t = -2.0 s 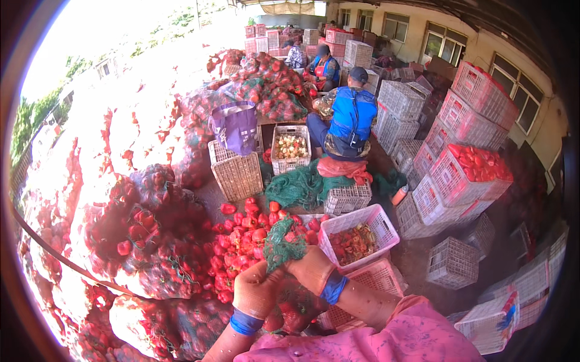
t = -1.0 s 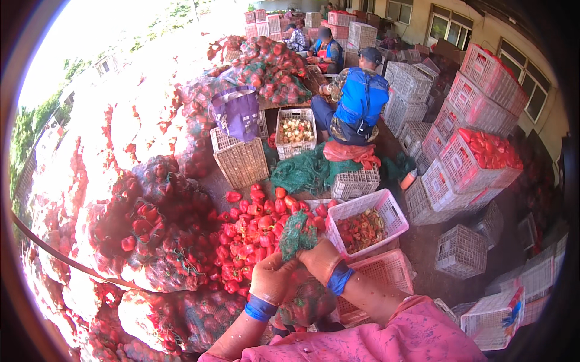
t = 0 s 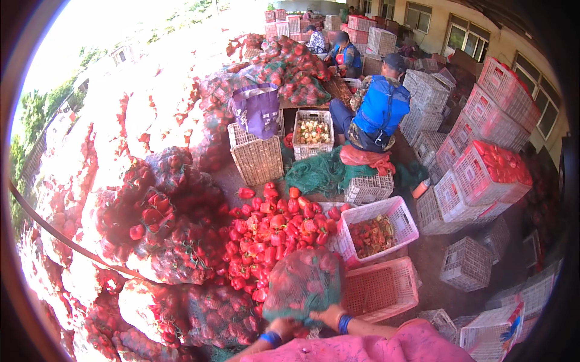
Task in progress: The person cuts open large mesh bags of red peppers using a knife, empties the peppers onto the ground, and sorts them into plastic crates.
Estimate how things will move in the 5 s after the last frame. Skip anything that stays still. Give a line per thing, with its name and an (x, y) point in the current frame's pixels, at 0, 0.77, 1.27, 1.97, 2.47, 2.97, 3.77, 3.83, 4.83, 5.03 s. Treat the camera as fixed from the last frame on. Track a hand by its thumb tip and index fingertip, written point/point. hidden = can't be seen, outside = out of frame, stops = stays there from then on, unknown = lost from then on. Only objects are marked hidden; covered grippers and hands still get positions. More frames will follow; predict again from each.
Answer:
green mesh pepper bag: (304, 288) (299, 277) (288, 294) (265, 292) (269, 286) (274, 286) (276, 290) (274, 290) (270, 291) (263, 293)
left hand: (302, 317)/(298, 315) (280, 294)/(265, 283) (243, 345)/(239, 343) (226, 318)/(227, 321) (245, 304)/(245, 307) (262, 314)/(263, 315) (275, 315)/(274, 317) (274, 311)/(274, 313) (250, 301)/(254, 306) (232, 291)/(238, 300)
right hand: (308, 313)/(318, 311) (242, 282)/(247, 280) (321, 263)/(320, 264) (295, 276)/(298, 280) (285, 271)/(292, 276) (295, 265)/(299, 273) (295, 270)/(298, 271) (296, 263)/(295, 267) (303, 283)/(306, 287) (304, 282)/(306, 284)

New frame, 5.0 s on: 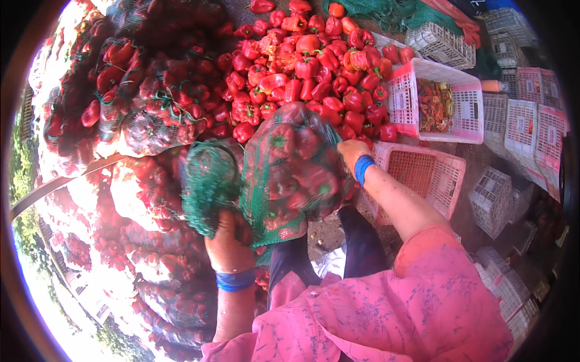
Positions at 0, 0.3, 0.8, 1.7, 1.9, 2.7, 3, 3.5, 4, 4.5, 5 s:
green mesh pepper bag: (276, 176) (270, 186) (308, 154) (351, 65) (372, 115) (368, 67) (307, 57) (214, 126) (211, 240) (182, 315) (244, 266)
left hand: (219, 208)/(232, 219) (116, 306)/(154, 320) (342, 268)/(333, 266) unknown
right hand: (339, 148)/(339, 151) (394, 114)/(393, 116) (291, 240)/(283, 204) (455, 173)/(454, 157) unknown

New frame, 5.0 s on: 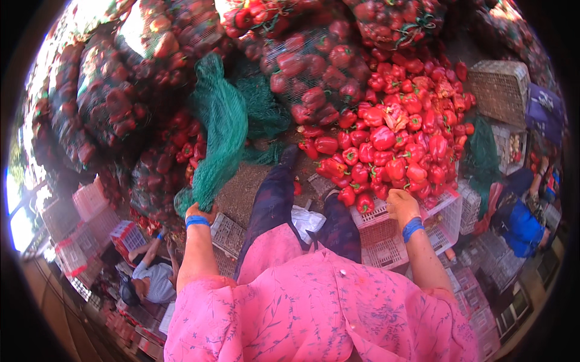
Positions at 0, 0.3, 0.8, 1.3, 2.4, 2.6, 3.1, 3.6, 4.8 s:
green mesh pepper bag: (217, 136) (218, 135) (259, 111) stops
green mesh pepper bag tied with string: (258, 14) (258, 14) (258, 14) (258, 14) outside outside outside (272, 4) (332, 26)
left hand: (200, 201)/(204, 200) (174, 206)/(188, 206) (191, 183)/(186, 182) (257, 25)/(255, 17) (273, 37)/(267, 35) (271, 39)/(265, 38) (271, 56)/(268, 57) (267, 69)/(264, 69) (291, 94)/(285, 93)
right hand: (391, 194)/(389, 193) (389, 211)/(387, 212) (407, 206)/(405, 204) (360, 142)/(361, 138) (277, 33)/(281, 33) (275, 34)/(278, 34) (278, 51)/(284, 55) (277, 68)/(279, 71) (311, 100)/(307, 97)

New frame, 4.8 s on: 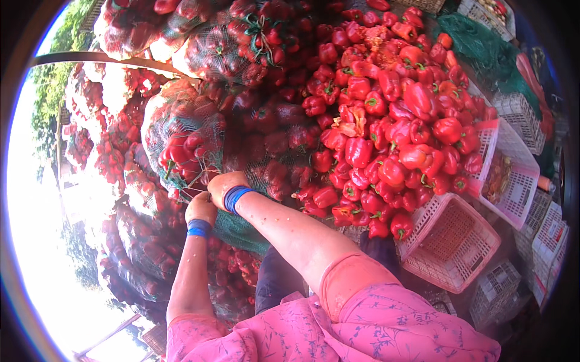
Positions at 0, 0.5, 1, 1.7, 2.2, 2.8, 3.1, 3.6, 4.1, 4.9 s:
green mesh pepper bag tied with string: (184, 136) (260, 141) (301, 146) (331, 150) (322, 148) (301, 145) (299, 151) (300, 149) (292, 145) (295, 145)
small knife: hidden hidden (459, 231) (423, 239) (446, 243) (465, 247) (453, 242) (425, 229) (386, 211) (370, 203)
left hand: (218, 197)/(217, 198) (356, 195)/(358, 190) (352, 197)/(352, 196) (361, 200)/(360, 200) (355, 201)/(355, 199) (347, 195)/(346, 192) (344, 191)/(342, 187) (353, 198)/(352, 201) (346, 206)/(345, 204) (349, 214)/(347, 213)
right hand: (222, 195)/(225, 192) (362, 187)/(372, 186) (403, 216)/(407, 211) (417, 236)/(415, 242) (440, 234)/(437, 237) (456, 239)/(453, 241) (410, 342)/(405, 348) (434, 304)/(442, 302) (380, 222)/(379, 213) (368, 208)/(369, 209)

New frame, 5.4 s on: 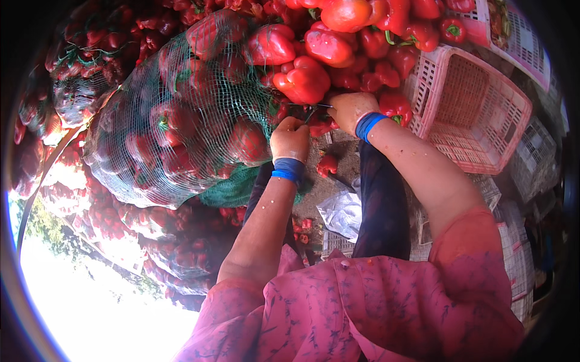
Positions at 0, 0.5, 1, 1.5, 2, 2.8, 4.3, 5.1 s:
green mesh pepper bag tied with string: (181, 113) (178, 116) (181, 114) (179, 113) (179, 115) (176, 116) (171, 118) (194, 114)
small knife: (326, 107) (344, 102) (381, 132) (318, 110) (310, 113) (350, 122) (283, 109) (441, 141)
left hand: (305, 129)/(304, 128) (291, 140)/(292, 137) (279, 155)/(275, 142) (292, 137)/(273, 107) (286, 151)/(274, 119) (304, 124)/(297, 115) (286, 154)/(285, 165) (285, 145)/(282, 155)
right hand: (331, 111)/(338, 110) (343, 106)/(350, 106) (383, 136)/(387, 133) (325, 122)/(325, 116) (314, 119)/(319, 119) (358, 132)/(360, 127) (283, 118)/(294, 120) (436, 142)/(437, 147)

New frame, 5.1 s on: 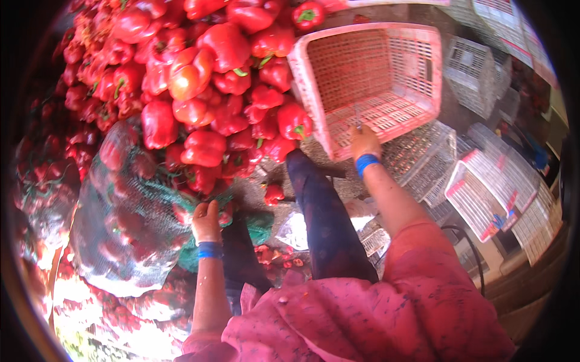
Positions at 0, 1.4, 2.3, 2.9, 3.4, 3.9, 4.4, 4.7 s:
green mesh pepper bag tied with string: (134, 208) (98, 289) (91, 245) (98, 215) (99, 209) (102, 202) (101, 210) (109, 205)
left hand: (213, 201)/(216, 210) (169, 234)/(173, 222) (102, 200)/(70, 195) (84, 165)/(82, 168) (85, 164)/(77, 161) (85, 156)/(79, 154) (78, 155)/(83, 152) (76, 150)/(86, 149)
right hand: (352, 126)/(357, 129) (97, 321)/(107, 307) (130, 234)/(132, 223) (114, 104)/(114, 82) (102, 83)/(108, 81) (98, 40)/(108, 32) (129, 13)/(140, 11) (126, 138)/(133, 112)

